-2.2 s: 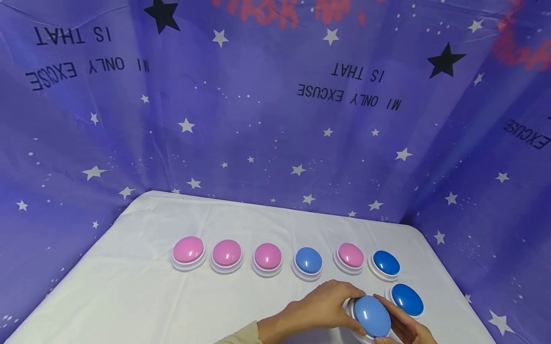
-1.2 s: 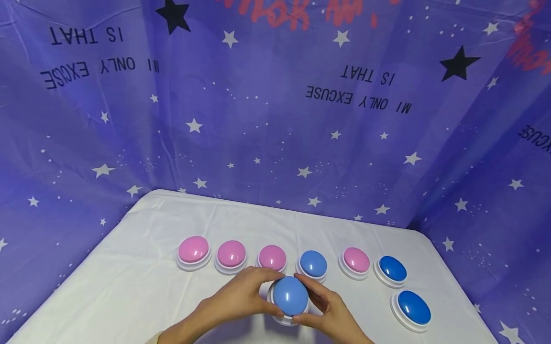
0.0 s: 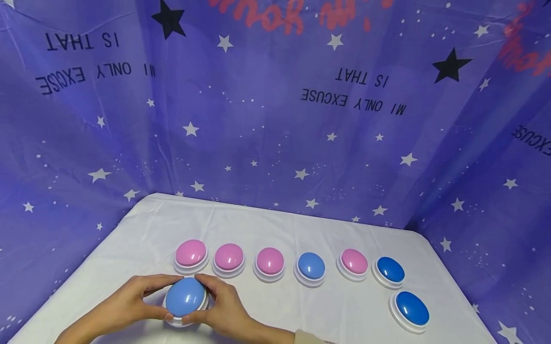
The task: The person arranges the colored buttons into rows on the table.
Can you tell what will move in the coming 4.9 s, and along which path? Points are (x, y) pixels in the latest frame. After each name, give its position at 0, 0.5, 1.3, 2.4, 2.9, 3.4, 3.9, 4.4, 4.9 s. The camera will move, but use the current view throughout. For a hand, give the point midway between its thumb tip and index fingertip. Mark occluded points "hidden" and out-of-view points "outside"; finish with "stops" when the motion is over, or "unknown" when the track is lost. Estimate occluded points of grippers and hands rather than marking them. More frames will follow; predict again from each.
light blue button: (185, 299) (171, 303) stops
left hand: (175, 300) (161, 302) (156, 303) (221, 281) (312, 296) (370, 313) (399, 315) stops
right hand: (184, 300) (168, 303) (167, 304) (246, 282) (332, 282) (406, 302) (425, 312) (419, 311) (415, 310)

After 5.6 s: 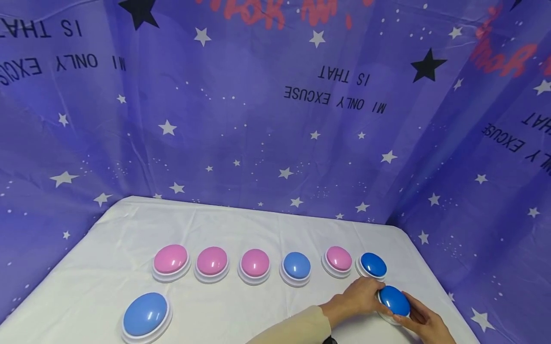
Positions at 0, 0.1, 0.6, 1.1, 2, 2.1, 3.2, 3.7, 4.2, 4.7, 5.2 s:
dark blue button: (393, 302) (393, 302) (395, 302) (400, 300) (364, 302) (361, 301) (284, 294) (244, 301) (211, 309) (199, 309) (198, 312)
left hand: (390, 304) (390, 305) (392, 304) (398, 300) (363, 305) (360, 304) (279, 296) (239, 304) (206, 312) (191, 314) (190, 319)
right hand: (398, 305) (398, 305) (400, 304) (407, 303) (369, 301) (364, 300) (286, 291) (246, 299) (210, 309) (196, 310) (194, 314)

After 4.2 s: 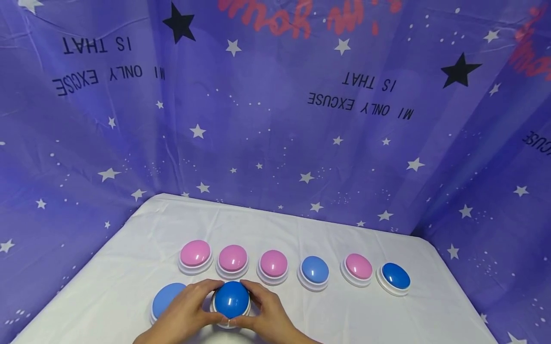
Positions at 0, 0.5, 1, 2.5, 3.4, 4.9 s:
dark blue button: (232, 301) (221, 301) stops
left hand: (226, 305) (213, 306) (212, 310) (254, 286) (336, 268) (351, 271)
right hand: (230, 302) (217, 302) (215, 306) (260, 288) (361, 278) (363, 271)

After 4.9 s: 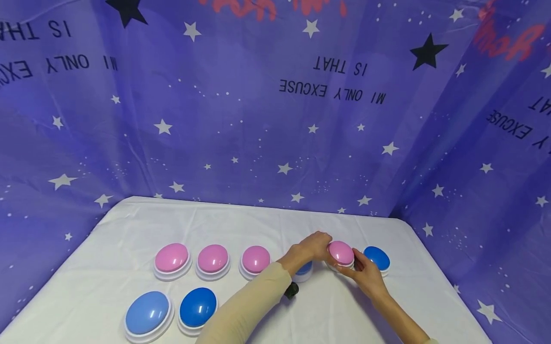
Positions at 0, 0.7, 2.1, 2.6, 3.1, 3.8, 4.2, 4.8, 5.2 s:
pink button: (341, 254) (342, 254) (346, 276) (326, 290) (296, 304) (255, 316) (247, 316) (242, 317) (239, 320)
left hand: (333, 260) (336, 259) (342, 280) (322, 296) (295, 306) (258, 317) (252, 318) (246, 320) (244, 321)
right hand: (345, 260) (347, 257) (351, 277) (331, 291) (301, 299) (263, 311) (256, 311) (252, 313) (250, 314)

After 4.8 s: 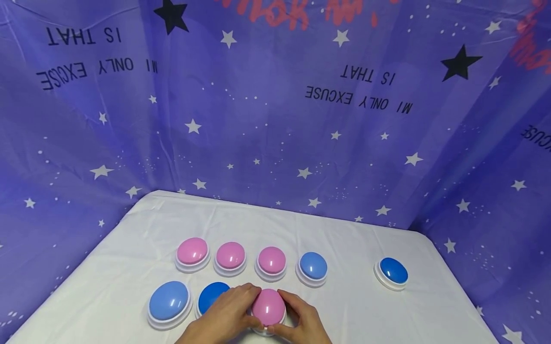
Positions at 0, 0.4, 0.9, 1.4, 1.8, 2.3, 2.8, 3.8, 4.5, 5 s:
pink button: (269, 309) (267, 311) (269, 313) (282, 303) stops
left hand: (263, 317) (261, 318) (262, 318) (269, 311) (302, 293) (359, 274) (381, 271) (384, 272) (389, 271) (394, 275)
right hand: (268, 311) (266, 312) (267, 313) (273, 309) (301, 295) (367, 273) (403, 271) (400, 277) (402, 274) (409, 275)

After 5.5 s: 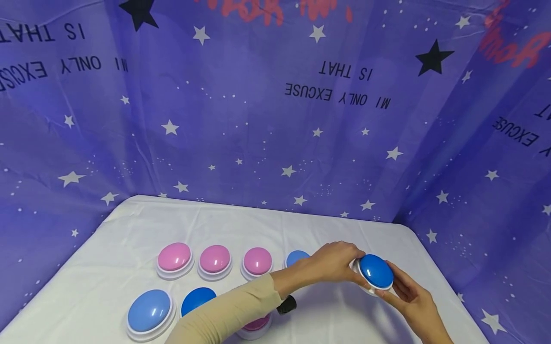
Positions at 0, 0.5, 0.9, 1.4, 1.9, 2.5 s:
dark blue button: (375, 272) (355, 287) (336, 295) (315, 304) (306, 311) hidden
left hand: (368, 279) (348, 293) (329, 302) (309, 311) (299, 320) unknown
right hand: (381, 274) (359, 290) (340, 297) (316, 306) (308, 314) unknown

